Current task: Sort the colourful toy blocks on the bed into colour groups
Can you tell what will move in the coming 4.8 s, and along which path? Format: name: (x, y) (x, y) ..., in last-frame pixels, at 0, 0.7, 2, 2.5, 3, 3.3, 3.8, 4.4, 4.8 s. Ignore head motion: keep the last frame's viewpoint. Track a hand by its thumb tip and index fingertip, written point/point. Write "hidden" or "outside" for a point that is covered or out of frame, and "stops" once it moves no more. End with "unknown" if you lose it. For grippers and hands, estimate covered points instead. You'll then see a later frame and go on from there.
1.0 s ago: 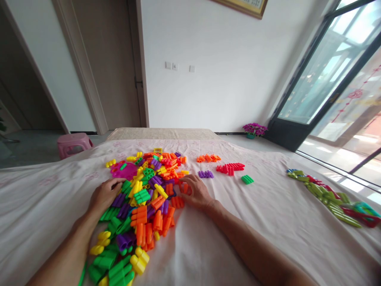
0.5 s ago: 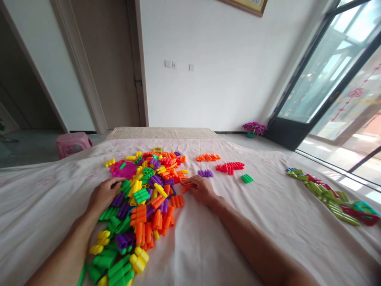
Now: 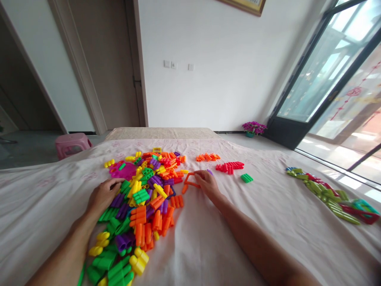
orange square frame: (190, 183) hidden (196, 189) stops
small orange block: (167, 190) (168, 190) (212, 157) (214, 158) (214, 158) (214, 158) (214, 158) hidden hidden
orange four-peg block: (177, 202) (177, 202) (177, 202) (177, 202) (177, 202) (177, 202) (179, 202) (207, 165) (207, 159)
right hand: (195, 175)/(194, 175) (175, 195)/(167, 186) (212, 163)/(210, 158) (191, 175)/(187, 172) (185, 194)/(178, 193) (180, 189)/(179, 187) (179, 207)/(179, 197) (204, 161)/(206, 163) (210, 162)/(211, 156)

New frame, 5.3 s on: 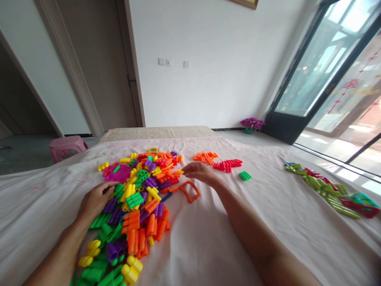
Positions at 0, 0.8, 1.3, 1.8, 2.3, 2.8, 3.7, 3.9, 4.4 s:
slim orange block: (171, 190) (180, 179) (199, 165) (196, 162) (199, 161) (199, 161) hidden hidden hidden
orange peg block: hidden hidden (166, 194) (166, 194) (166, 194) (167, 190) (199, 162) (202, 159) (202, 159)
right hand: (187, 175)/(183, 171) (178, 181)/(178, 181) (198, 160)/(200, 163) (195, 163)/(194, 159) (170, 189)/(169, 184) (169, 191)/(170, 190) (200, 161)/(197, 159) (190, 167)/(187, 164) (179, 180)/(173, 176)

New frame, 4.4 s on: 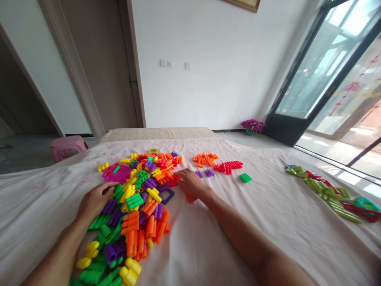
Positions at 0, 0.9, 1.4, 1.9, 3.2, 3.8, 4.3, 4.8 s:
orange peg block: (176, 176) (181, 171) (195, 160) (196, 159) (198, 159) hidden hidden hidden
orange peg block: hidden hidden (169, 180) (169, 180) (170, 180) (190, 160) (204, 154) (203, 157)
right hand: (179, 182)/(173, 177) (181, 173)/(183, 177) (195, 162)/(196, 160) (201, 157)/(204, 153) (171, 184)/(168, 180) (190, 162)/(192, 158) (198, 158)/(202, 154) (198, 157)/(201, 150)

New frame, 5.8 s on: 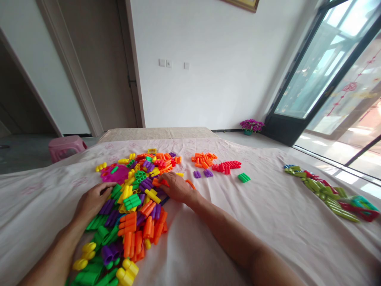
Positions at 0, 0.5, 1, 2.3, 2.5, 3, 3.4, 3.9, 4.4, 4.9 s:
orange peg block: (160, 182) (174, 169) (202, 161) stops
right hand: (160, 186)/(159, 183) (175, 173)/(175, 170) (198, 165)/(197, 159) (197, 169)/(197, 170) (196, 168)/(196, 169) (196, 168)/(195, 167) (201, 165)/(202, 169) (203, 166)/(205, 169) (201, 167)/(201, 170) (198, 167)/(197, 172)

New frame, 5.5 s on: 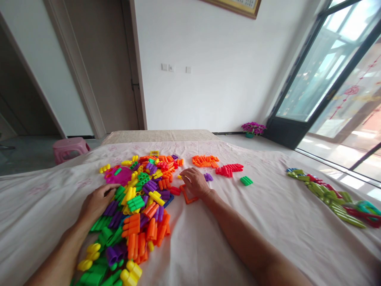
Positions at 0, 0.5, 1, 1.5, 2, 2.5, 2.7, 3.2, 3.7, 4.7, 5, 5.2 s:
yellow single-peg block: (180, 177) (181, 178) (190, 171) (208, 171) (225, 187) stops
yellow peg block: (157, 198) (157, 198) (157, 198) (157, 198) (157, 198) (154, 195) (154, 194) (165, 186) (168, 187) (210, 177) (222, 187) (223, 187)
right hand: (183, 177)/(180, 176) (183, 180)/(180, 179) (193, 174)/(189, 167) (210, 176)/(206, 173) (218, 177)/(216, 178) (156, 202)/(152, 194) (157, 201)/(153, 193) (167, 186)/(165, 194) (171, 187)/(171, 192) (213, 177)/(213, 180) (224, 183)/(223, 186) unknown

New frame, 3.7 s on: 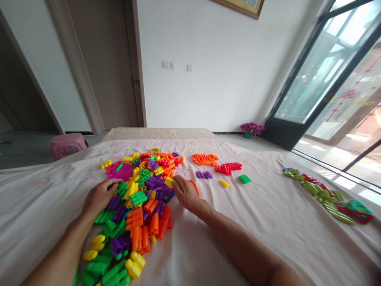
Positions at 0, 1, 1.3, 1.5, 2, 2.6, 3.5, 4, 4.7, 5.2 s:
yellow peg block: (170, 183) (210, 174) (221, 184) stops
purple peg block: (154, 183) (154, 183) (154, 183) (154, 183) (154, 183) (154, 183) (188, 165) (196, 174) hidden hidden
right hand: (173, 183)/(172, 188) (213, 174)/(213, 177) (223, 180)/(223, 183) unknown

